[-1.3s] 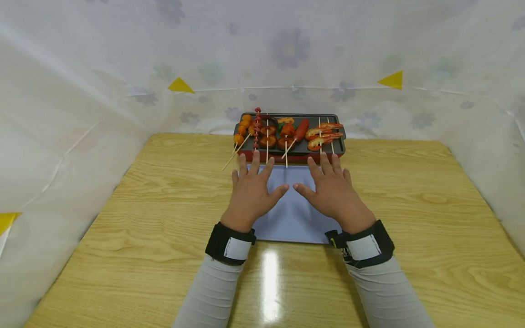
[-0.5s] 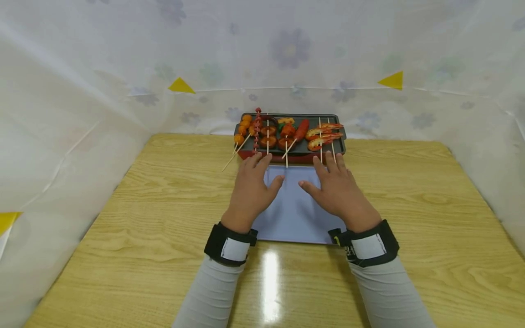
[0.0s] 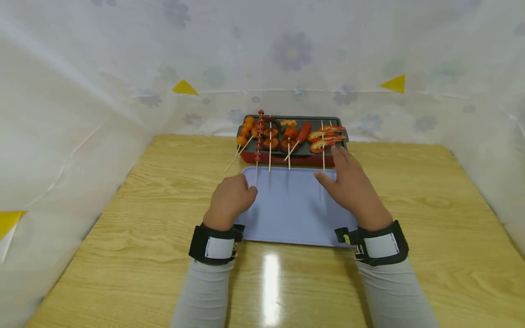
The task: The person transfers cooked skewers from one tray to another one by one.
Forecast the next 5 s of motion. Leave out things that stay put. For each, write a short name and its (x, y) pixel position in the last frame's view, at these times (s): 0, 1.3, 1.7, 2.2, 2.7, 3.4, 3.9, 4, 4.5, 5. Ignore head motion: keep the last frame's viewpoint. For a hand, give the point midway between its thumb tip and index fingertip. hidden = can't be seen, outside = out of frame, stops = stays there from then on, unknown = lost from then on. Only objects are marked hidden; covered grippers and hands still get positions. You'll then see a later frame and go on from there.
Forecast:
shrimp skewer: (332, 134) (332, 134) (335, 133) (337, 132) (337, 131) (339, 131) stops
left hand: (250, 192) (239, 204) stops
right hand: (328, 161) (343, 161) (341, 164) (341, 168) (343, 169) (342, 171) (345, 169) (346, 168) (349, 164) (351, 166)

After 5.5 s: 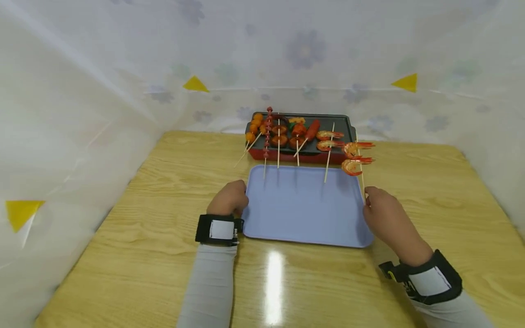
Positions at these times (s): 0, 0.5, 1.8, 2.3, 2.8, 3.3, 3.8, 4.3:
shrimp skewer: (355, 158) (348, 181) (337, 187) stops
right hand: (369, 199) (363, 220) (356, 207) (352, 197) (342, 177) (332, 157) (331, 156) (332, 164)

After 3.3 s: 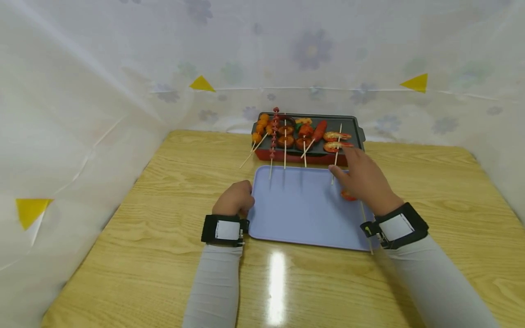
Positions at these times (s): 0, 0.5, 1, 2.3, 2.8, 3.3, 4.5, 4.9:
shrimp skewer: (336, 141) (336, 141) (335, 138) (339, 139) (342, 146) (343, 165) (343, 188) (341, 191)
right hand: (339, 158) (339, 157) (340, 165) (346, 169) (351, 176) (356, 193) (357, 219) (352, 217)

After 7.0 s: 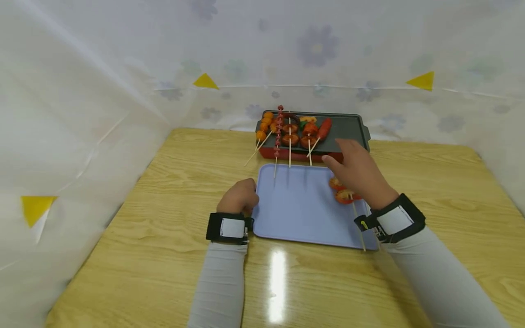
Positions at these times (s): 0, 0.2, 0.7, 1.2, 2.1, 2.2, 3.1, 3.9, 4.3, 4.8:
red sausage skewer: (325, 128) (325, 128) (326, 126) (327, 129) (334, 136) (333, 136) (333, 132) (334, 134) (331, 156) (327, 177)
right hand: (332, 151) (328, 143) (316, 140) (327, 148) (339, 160) (339, 160) (339, 164) (341, 169) (342, 190) (340, 207)

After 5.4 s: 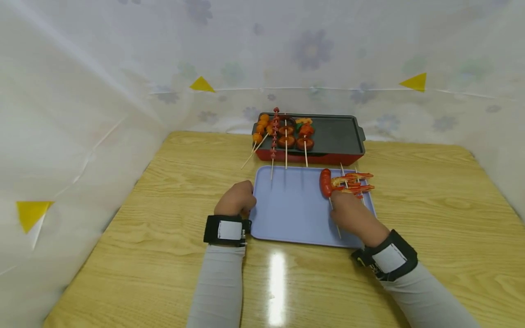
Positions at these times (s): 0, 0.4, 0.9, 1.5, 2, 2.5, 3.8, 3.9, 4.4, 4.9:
right hand: (335, 210) (336, 207) (333, 200) (337, 178) (332, 161) (317, 146) (308, 155) (307, 156) (307, 160) (311, 158)

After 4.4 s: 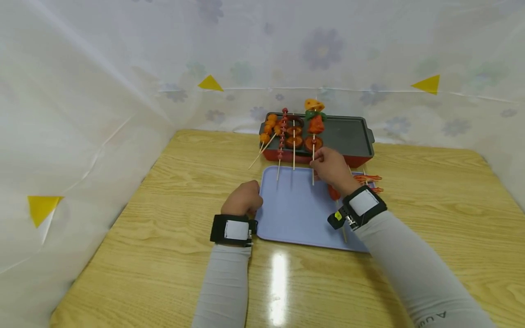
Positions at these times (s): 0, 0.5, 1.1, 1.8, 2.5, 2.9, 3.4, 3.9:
mixed vegetable and meat skewer: (316, 125) (319, 123) (321, 132) (330, 172) (318, 188) stops
right hand: (315, 162) (319, 159) (326, 173) (339, 215) (330, 225) (329, 224) (377, 188) (380, 200)

